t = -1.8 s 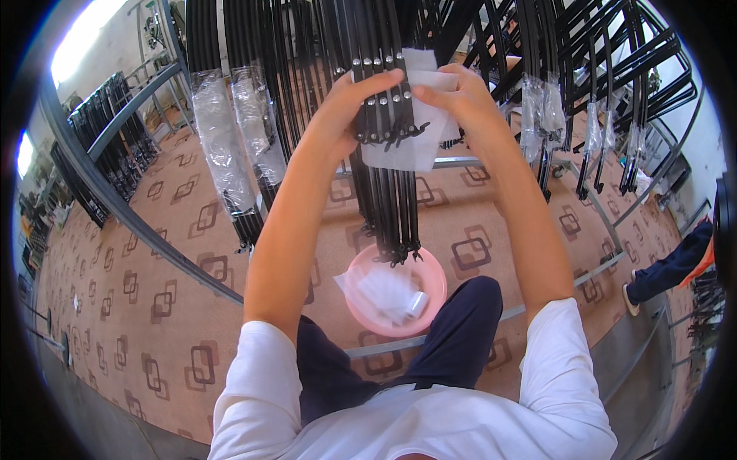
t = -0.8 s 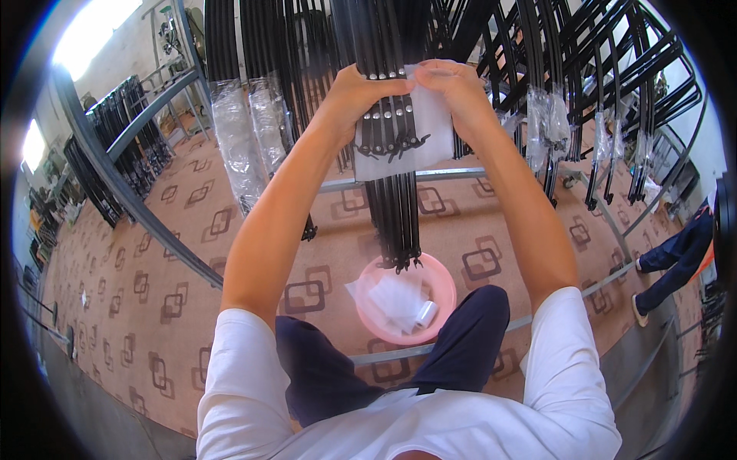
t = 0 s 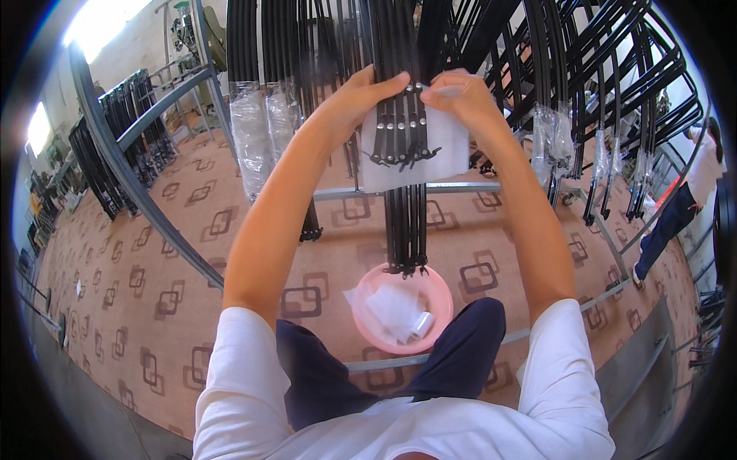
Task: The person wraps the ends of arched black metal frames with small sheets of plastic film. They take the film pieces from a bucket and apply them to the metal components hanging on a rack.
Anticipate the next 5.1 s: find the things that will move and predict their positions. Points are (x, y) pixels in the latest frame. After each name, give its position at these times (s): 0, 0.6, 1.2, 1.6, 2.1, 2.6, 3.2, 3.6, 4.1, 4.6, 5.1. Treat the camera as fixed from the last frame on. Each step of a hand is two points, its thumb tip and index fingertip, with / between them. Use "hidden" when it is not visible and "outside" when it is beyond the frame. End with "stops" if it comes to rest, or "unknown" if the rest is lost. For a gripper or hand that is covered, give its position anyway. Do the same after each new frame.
white foam wrapping sheet: (428, 159) (424, 164) (417, 162) (417, 155) (405, 156) (410, 151) (389, 138) (397, 143) (388, 146) (384, 142) (368, 140)
bundle of arched black metal frames: (394, 63) (395, 62) (386, 61) (376, 68) (378, 71) (378, 71) (378, 71) (386, 73) (386, 72) (389, 71) (378, 71)
left hand: (410, 77)/(401, 83) (415, 79)/(428, 85) (407, 79)/(414, 86) (369, 83)/(386, 98) (347, 115)/(350, 122) (364, 105)/(362, 115) (373, 106)/(368, 109) (374, 106)/(371, 107) (349, 107)/(365, 111) (330, 65)/(355, 78) (322, 114)/(339, 103)
right hand: (423, 98)/(429, 89) (433, 99)/(434, 104) (428, 85)/(426, 91) (406, 107)/(408, 100) (400, 109)/(402, 102) (395, 94)/(402, 95) (402, 132)/(403, 108) (384, 121)/(399, 108) (373, 124)/(373, 107) (373, 123)/(377, 107) (362, 122)/(365, 107)

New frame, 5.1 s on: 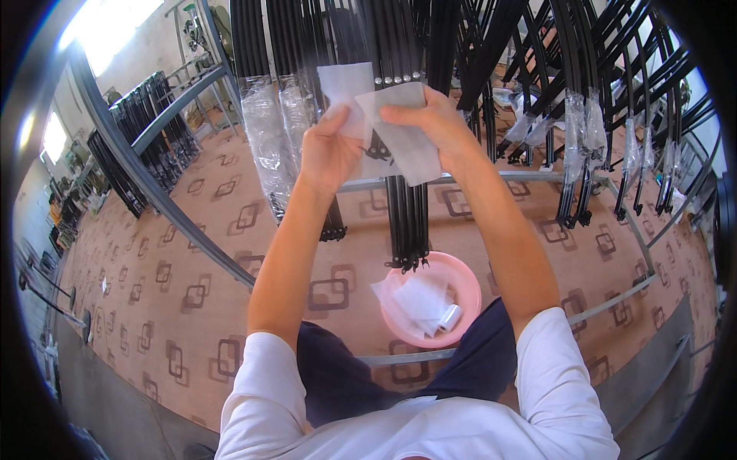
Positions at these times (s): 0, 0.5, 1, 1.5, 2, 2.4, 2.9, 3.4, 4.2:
white foam wrapping sheet: (391, 132) (386, 133) (392, 126) (424, 129) (420, 124) (419, 125) (419, 122) (419, 121) (402, 124)
bundle of arched black metal frames: (397, 58) (395, 57) (394, 44) (418, 49) (411, 50) (411, 54) (407, 51) (401, 42) (393, 54)
left hand: (341, 106)/(358, 93) (329, 97)/(359, 98) (407, 99)/(406, 101) (437, 102)/(434, 99) (396, 124)/(411, 112) (395, 160)/(382, 133) (377, 169)/(380, 159) (416, 140)/(391, 86) (371, 64)/(373, 88)
right hand: (384, 113)/(387, 97) (381, 111)/(398, 82) (397, 117)/(421, 86) (422, 79)/(417, 78) (419, 79)/(413, 81) (417, 80)/(412, 84) (414, 78)/(407, 80) (421, 76)/(410, 81) (405, 98)/(404, 68)

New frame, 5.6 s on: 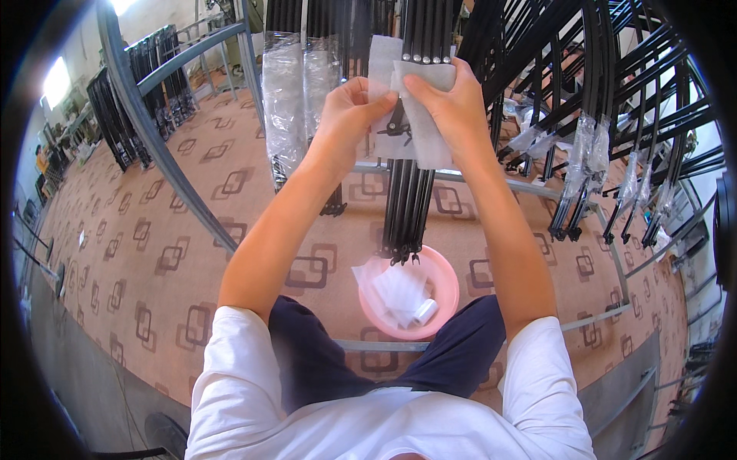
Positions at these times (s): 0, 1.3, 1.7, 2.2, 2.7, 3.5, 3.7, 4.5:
white foam wrapping sheet: (412, 113) (429, 121) (424, 128) hidden hidden (373, 135) (423, 138) (449, 121)
roll of clear plastic film: (425, 310) (425, 310) (425, 310) (425, 310) (424, 306) (424, 301) (446, 250) (503, 102)
bundle of arched black metal frames: (428, 37) (435, 41) (436, 28) (411, 202) (408, 202) (402, 203) (421, 198) (442, 25)
left hand: (391, 96)/(390, 94) (418, 99)/(404, 93) (440, 103)/(439, 92) (442, 86)/(442, 87) unknown

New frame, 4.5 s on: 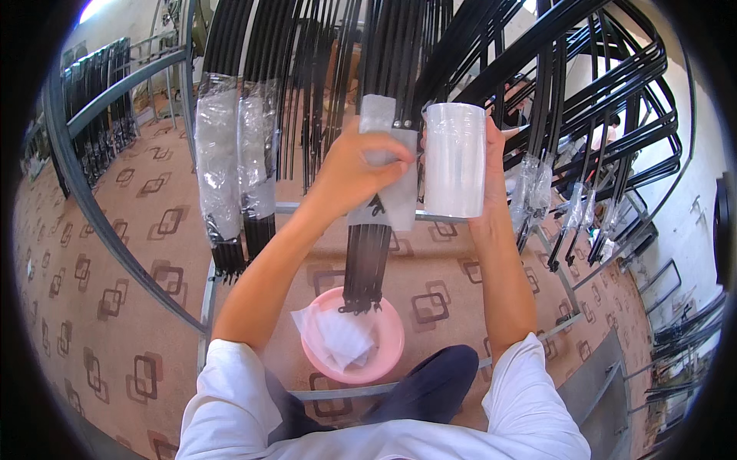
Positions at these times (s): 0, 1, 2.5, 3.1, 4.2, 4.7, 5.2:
white foam wrapping sheet: (391, 178) (397, 176) (394, 170) (371, 162) (374, 169) (379, 169) (369, 170)
roll of clear plastic film: (454, 160) (461, 153) hidden hidden (333, 116) (335, 101) (324, 112)
bundle of arched black metal frames: (391, 69) (394, 66) (395, 50) (388, 44) (399, 66) (405, 67) (395, 64)
left hand: (405, 170)/(405, 161) (396, 145)/(393, 151) (373, 119)/(360, 104) (353, 90)/(374, 97) (353, 99)/(347, 104) (371, 79)/(366, 91) (333, 87)/(347, 62)
right hand: (489, 115)/(435, 114) (484, 113)/(453, 116) (367, 85)/(373, 64) (359, 77)/(380, 65) (376, 137)/(417, 120) (383, 143)/(416, 121) (372, 143)/(405, 113)

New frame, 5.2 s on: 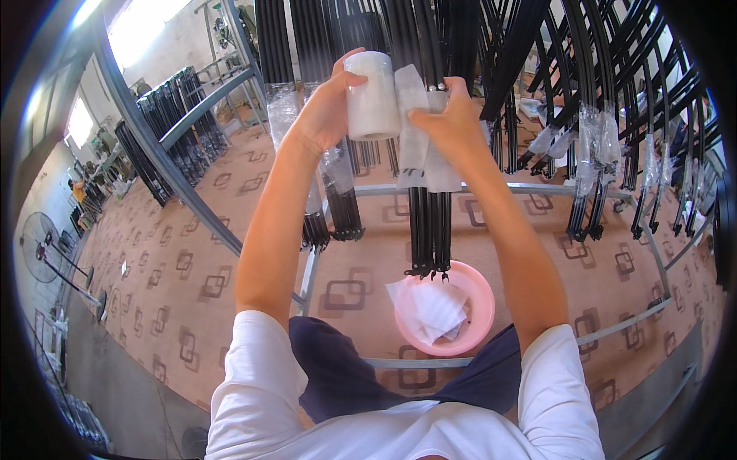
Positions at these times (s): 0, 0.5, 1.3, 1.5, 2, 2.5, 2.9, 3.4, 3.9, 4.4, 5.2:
white foam wrapping sheet: (421, 138) (424, 139) (428, 138) (428, 139) (421, 145) (422, 141) (433, 142) (433, 139) (419, 150) (420, 164) (416, 157)
roll of clear plastic film: (371, 97) (375, 103) (380, 100) (381, 102) (377, 112) (374, 103) (365, 109) (364, 108) (439, 77) (422, 92) (423, 85)
bundle of arched black metal frames: (418, 44) (417, 46) (421, 43) (421, 43) (414, 39) (411, 46) (421, 44) (421, 42) (398, 12) (398, 20) (403, 22)
left hand: (363, 76)/(375, 53) (362, 80)/(368, 69) (362, 70)/(364, 66) (369, 64)/(368, 72) (401, 91)/(407, 83) (392, 95)/(372, 73) (359, 100)/(376, 93) (350, 94)/(377, 84) (451, 40)/(420, 44) (453, 79)/(418, 71) (388, 64)/(392, 61)
right hand: (416, 114)/(445, 84) (422, 110)/(437, 49) (426, 115)/(408, 78) (425, 115)/(408, 80) (408, 103)/(406, 66) (420, 117)/(397, 77) (429, 109)/(409, 73) (432, 110)/(413, 69) (417, 108)/(413, 91) (416, 113)/(406, 100) (441, 67)/(414, 74)

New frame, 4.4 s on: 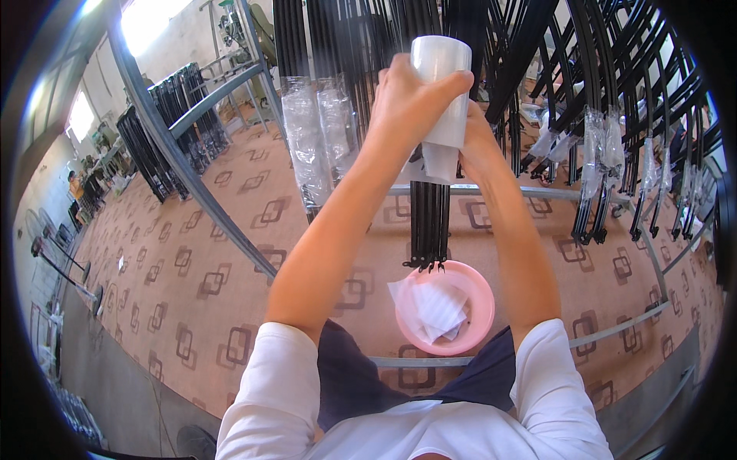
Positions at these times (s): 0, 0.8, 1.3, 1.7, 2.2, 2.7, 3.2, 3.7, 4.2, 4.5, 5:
white foam wrapping sheet: (433, 161) (430, 153) (435, 153) (441, 149) (420, 132) (403, 129) (417, 131) (420, 129) (421, 129) (431, 133) (443, 131)
roll of clear plastic film: (440, 90) (441, 84) (446, 85) (477, 95) (475, 93) (446, 81) (416, 70) (387, 62) (375, 74) (382, 80) (388, 71)
bundle of arched black metal frames: (417, 21) (422, 22) (418, 25) (427, 28) (410, 22) (394, 23) (404, 23) (407, 22) (409, 21) (418, 18) (438, 25)
left hand: (472, 79)/(435, 70) (407, 62)/(409, 60) (421, 75)/(437, 83) (432, 72)/(442, 86) (395, 64)/(414, 75) (369, 68)/(394, 73) (388, 73)/(401, 80) (405, 74)/(407, 84) (400, 72)/(407, 83) (403, 72)/(407, 76) (416, 62)/(416, 69)
right hand: (431, 111)/(421, 98) (461, 67)/(430, 73) (469, 68)/(440, 72) (512, 79)/(479, 72) (464, 73)/(471, 77) (411, 62)/(423, 63) (422, 68)/(425, 77) (415, 68)/(417, 65) (426, 66)/(403, 76) (419, 71)/(412, 76) (435, 86)/(442, 77)

